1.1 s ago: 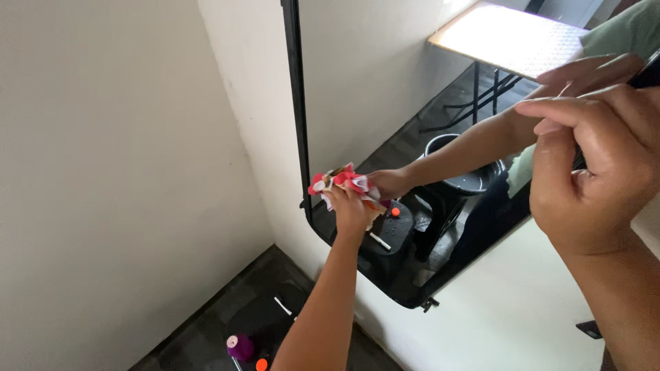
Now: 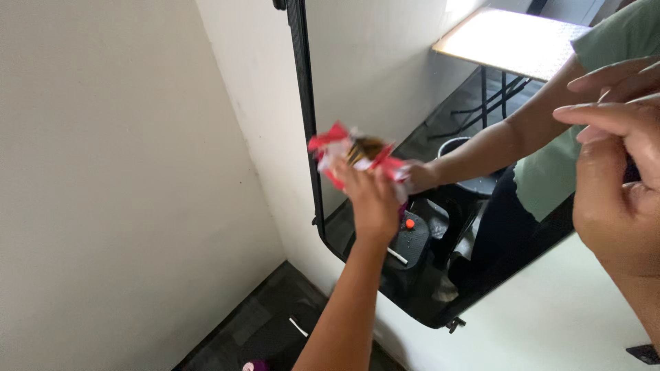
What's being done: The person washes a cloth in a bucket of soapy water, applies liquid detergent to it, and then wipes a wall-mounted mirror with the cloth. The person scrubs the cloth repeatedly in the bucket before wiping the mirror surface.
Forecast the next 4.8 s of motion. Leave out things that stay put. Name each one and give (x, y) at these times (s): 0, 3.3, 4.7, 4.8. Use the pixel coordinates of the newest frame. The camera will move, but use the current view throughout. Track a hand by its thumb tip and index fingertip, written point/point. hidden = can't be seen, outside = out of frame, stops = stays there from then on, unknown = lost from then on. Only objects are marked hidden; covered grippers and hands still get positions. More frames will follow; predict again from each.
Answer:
red, white and cream patchwork cloth: (349, 160) (353, 223) (353, 229) (369, 237)
left hand: (379, 170)/(363, 164) (329, 213)/(343, 219) (335, 218)/(348, 210) (358, 226)/(373, 219)
right hand: (590, 140)/(569, 120) (618, 156)/(598, 144) (655, 139)/(620, 135) (649, 138)/(616, 127)

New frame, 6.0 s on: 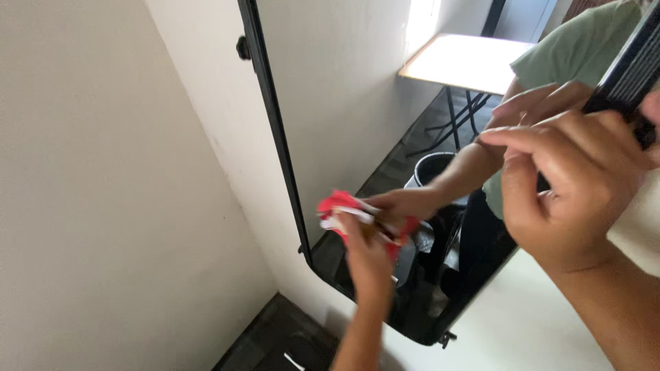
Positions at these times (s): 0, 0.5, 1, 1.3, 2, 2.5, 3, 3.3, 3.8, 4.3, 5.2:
red, white and cream patchwork cloth: (358, 220) (446, 215) (324, 188) (350, 154) (406, 144) (308, 138) (475, 118) (447, 120) (299, 136) (402, 93) (404, 4)
left hand: (373, 231)/(347, 208) (472, 267)/(469, 227) (342, 203)/(313, 176) (373, 167)/(355, 139) (445, 170)/(420, 123) (328, 146)/(294, 115) (526, 190)/(548, 109) (507, 185)/(505, 118) (335, 148)/(301, 123) (432, 139)/(464, 73) (442, 65)/outside
right hand: (517, 141)/(496, 139) (518, 148)/(492, 152) (520, 146)/(498, 151) (519, 144)/(493, 146) (522, 140)/(507, 119) (561, 107)/(532, 86) (602, 91)/(648, 2) (611, 94)/outside (622, 89)/outside (607, 96)/(652, 21) (602, 100)/(644, 28)

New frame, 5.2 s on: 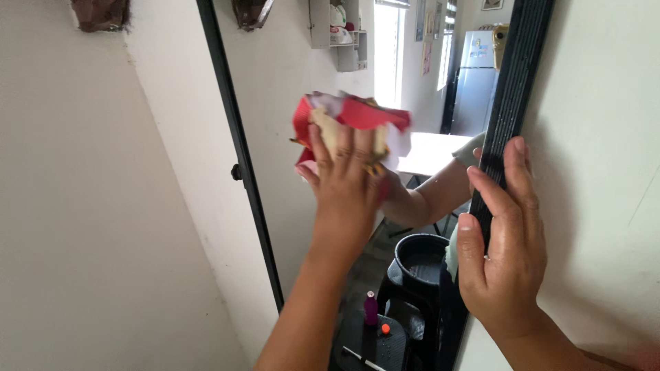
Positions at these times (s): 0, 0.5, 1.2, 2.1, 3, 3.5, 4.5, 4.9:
red, white and cream patchwork cloth: (349, 137) (263, 154) (411, 107) (388, 195) (364, 60) (466, 66) (309, 24) (257, 64)
left hand: (380, 174)/(370, 129) (285, 157)/(262, 132) (476, 131)/(488, 100) (407, 247)/(418, 204) (413, 88)/(402, 31) (506, 131)/(534, 36) (350, 51)/outside (290, 79)/(272, 22)
right hand: (466, 212)/(474, 175) (466, 213)/(476, 176) (475, 219)/(485, 175) (482, 234)/(496, 212) (472, 235)/(488, 204) (472, 223)/(492, 187) (454, 29)/outside outside

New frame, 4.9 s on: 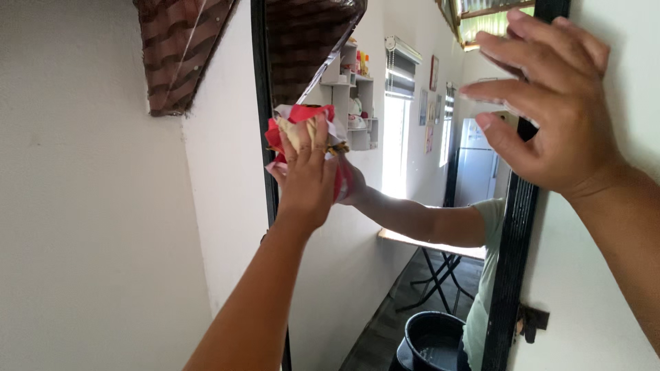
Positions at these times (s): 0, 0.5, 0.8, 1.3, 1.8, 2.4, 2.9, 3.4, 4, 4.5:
red, white and cream patchwork cloth: (305, 144) (310, 129) (444, 139) (290, 82) (332, 49) (370, 31) outside outside outside (350, 43)
left hand: (330, 157)/(320, 116) (343, 141)/(319, 108) (480, 189)/(482, 126) (320, 88)/(299, 57) (373, 70)/(368, 44) (404, 55)/outside outside unknown
right hand: (480, 114)/(473, 95) (480, 111)/(475, 71) (473, 107)/(478, 59) (474, 114)/(483, 55) (470, 109)/(482, 46) (476, 105)/(495, 42) (467, 114)/(486, 56) (475, 112)/(493, 52) (500, 102)/(516, 89) (497, 104)/(506, 99)

